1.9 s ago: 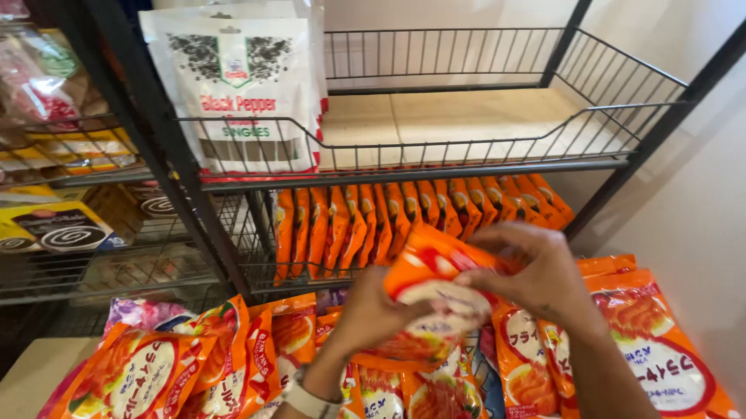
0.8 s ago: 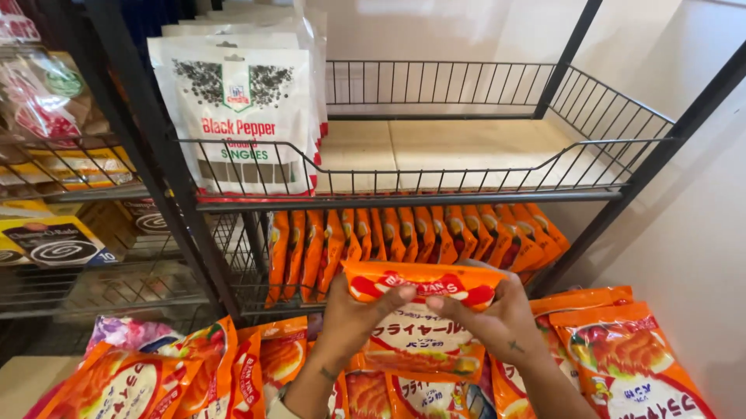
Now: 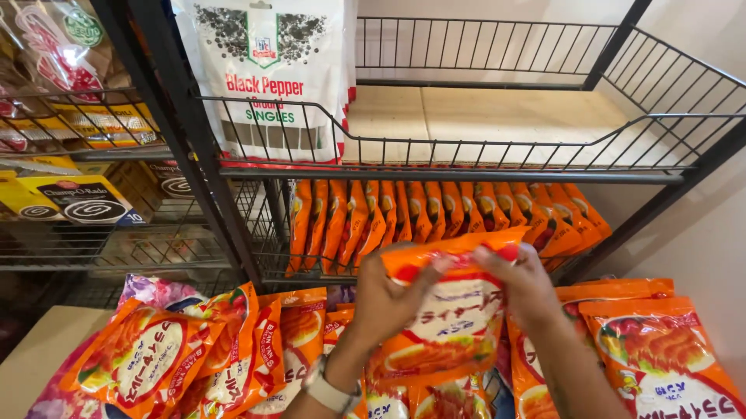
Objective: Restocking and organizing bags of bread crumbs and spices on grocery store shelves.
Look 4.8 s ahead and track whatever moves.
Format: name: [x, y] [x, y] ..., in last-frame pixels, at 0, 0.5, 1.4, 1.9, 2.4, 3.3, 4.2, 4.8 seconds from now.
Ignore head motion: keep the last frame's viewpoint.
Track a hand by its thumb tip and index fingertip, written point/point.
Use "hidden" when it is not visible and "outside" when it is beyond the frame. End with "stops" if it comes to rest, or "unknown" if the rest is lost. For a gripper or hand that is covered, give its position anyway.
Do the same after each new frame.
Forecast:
orange bread crumb bag: [445, 310] [435, 304] [479, 290] [479, 258] [497, 263] [466, 261] [474, 275] [500, 258]
left hand: [442, 264]/[430, 253] [424, 252]/[412, 251] [468, 317]/[461, 276] [456, 283]/[451, 260] [469, 288]/[463, 269] [444, 268]/[416, 249] [454, 281]/[457, 268] [453, 276]/[427, 247]
right hand: [481, 254]/[473, 263] [455, 262]/[466, 260] [539, 242]/[544, 275] [484, 263]/[489, 245] [495, 272]/[507, 250] [462, 285]/[467, 266] [485, 284]/[483, 250] [459, 298]/[467, 270]

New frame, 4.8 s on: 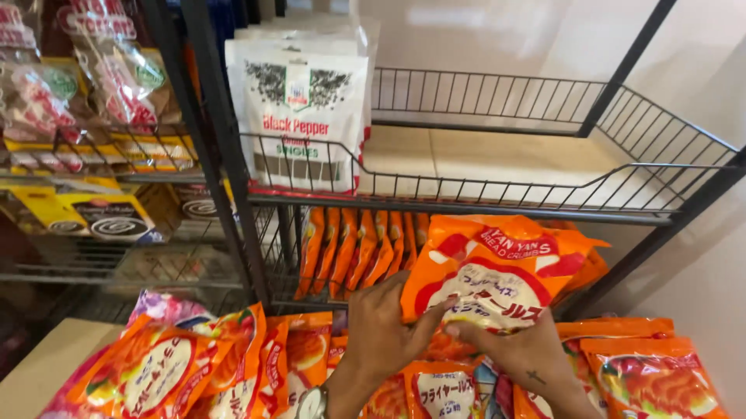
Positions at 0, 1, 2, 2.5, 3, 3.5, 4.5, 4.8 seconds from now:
orange bread crumb bag: [490, 291] [445, 322] [385, 302] [310, 230] [297, 233] [285, 236] [285, 249] [285, 249]
orange bread crumb bag: [443, 393] [443, 393] [443, 393] [443, 393] [443, 393] [443, 393] [435, 383] [453, 376]
left hand: [447, 305]/[424, 279] [401, 290]/[408, 282] [334, 254]/[344, 253] [288, 259]/[272, 226] [299, 271]/[280, 245] [300, 262]/[279, 236] [413, 374]/[392, 360] [423, 368]/[397, 369]
right hand: [453, 328]/[461, 302] [473, 315]/[471, 295] [418, 299]/[408, 265] [327, 209]/[338, 197] [302, 238]/[308, 228] [291, 225]/[299, 218] [442, 373]/[451, 351] [461, 348]/[459, 345]

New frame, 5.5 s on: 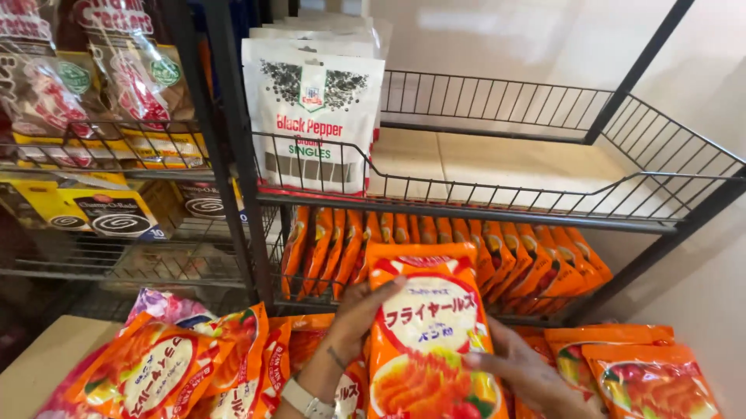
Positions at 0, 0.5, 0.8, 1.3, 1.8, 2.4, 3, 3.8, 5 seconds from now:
orange bread crumb bag: [295, 250] [295, 250] [295, 250] [295, 250] [295, 250] [283, 220] [283, 228] [288, 227] [287, 219]
orange bread crumb bag: [431, 338] [421, 329] [424, 334] [441, 337] [375, 279] [351, 227] [323, 231] [314, 226] [325, 231]
left hand: [400, 283]/[403, 289] [390, 289]/[406, 290] [416, 325]/[413, 286] [437, 299]/[427, 283] [316, 277]/[310, 256] [294, 276]/[275, 240] [292, 272]/[287, 245] [307, 257]/[299, 255] [300, 250]/[300, 258]
right hand: [463, 359]/[448, 315] [461, 331]/[448, 307] [469, 331]/[457, 315] [467, 347]/[464, 316] [425, 250]/[413, 250] [348, 192]/[345, 193] [300, 215]/[304, 211] [326, 188]/[334, 166] [378, 250]/[381, 235]

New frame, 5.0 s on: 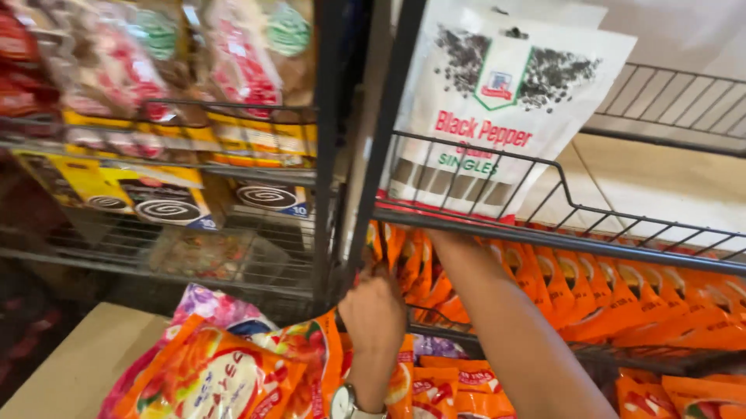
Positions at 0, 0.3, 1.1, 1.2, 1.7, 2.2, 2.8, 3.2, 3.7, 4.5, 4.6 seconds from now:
orange bread crumb bag: [373, 242] [367, 247] [365, 255] [364, 247] [387, 265] stops
orange bread crumb bag: [395, 247] [387, 253] [374, 267] [374, 265] [419, 266] [409, 272] stops
left hand: [386, 282]/[385, 290] [373, 288]/[378, 297] [373, 301]/[363, 313] [369, 296]/[360, 303] [397, 319]/[389, 302] [471, 296]/[456, 260] [462, 298]/[444, 256] [451, 313]/[429, 269] [481, 335]/[451, 286] [580, 320]/[592, 282] [570, 314]/[584, 280]
right hand: [456, 274]/[457, 256] [447, 290]/[446, 270] [374, 227]/[372, 205] [378, 251]/[376, 227] [428, 342]/[413, 311] [500, 308]/[515, 262] [499, 307]/[524, 262] [514, 326]/[537, 276] [560, 367]/[565, 315] [600, 322]/[623, 276] [598, 321]/[619, 273]

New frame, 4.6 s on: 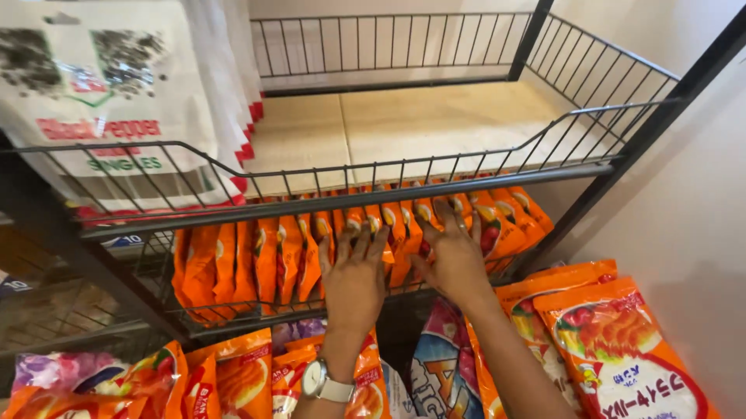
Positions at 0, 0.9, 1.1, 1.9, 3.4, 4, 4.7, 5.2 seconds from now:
left hand: [378, 263]/[382, 228] [340, 282]/[339, 237] [343, 284]/[345, 228] [347, 279]/[351, 227] [402, 275]/[389, 281] [402, 275]/[394, 283] [411, 285]/[408, 290] [413, 283]/[410, 290]
right hand: [410, 260]/[416, 212] [373, 280]/[385, 212] [375, 283]/[380, 213] [388, 275]/[372, 217] [436, 252]/[456, 263] [452, 265]/[458, 258] [448, 261]/[463, 268] [459, 261]/[470, 266]

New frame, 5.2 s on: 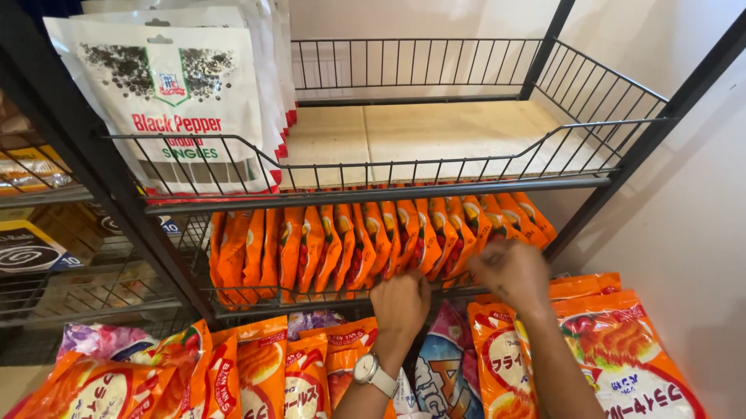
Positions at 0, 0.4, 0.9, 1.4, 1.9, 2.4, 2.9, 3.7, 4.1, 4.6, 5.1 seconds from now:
left hand: [423, 280]/[420, 288] [424, 269]/[421, 268] [427, 274]/[420, 267] [403, 274]/[391, 285] [396, 271]/[388, 282] [396, 273]/[393, 281] [392, 277]/[390, 284] [370, 281]/[365, 279] [361, 280]/[357, 285] [362, 285]/[358, 289] [333, 283]/[334, 283]
right hand: [466, 260]/[476, 266] [484, 244]/[495, 248] [508, 239]/[523, 238] [514, 243]/[522, 242] [529, 239]/[543, 251] [527, 228]/[534, 227] [422, 259]/[416, 243] [413, 271]/[402, 253] [390, 264]/[383, 251] [389, 265]/[389, 265] [387, 267]/[380, 253]

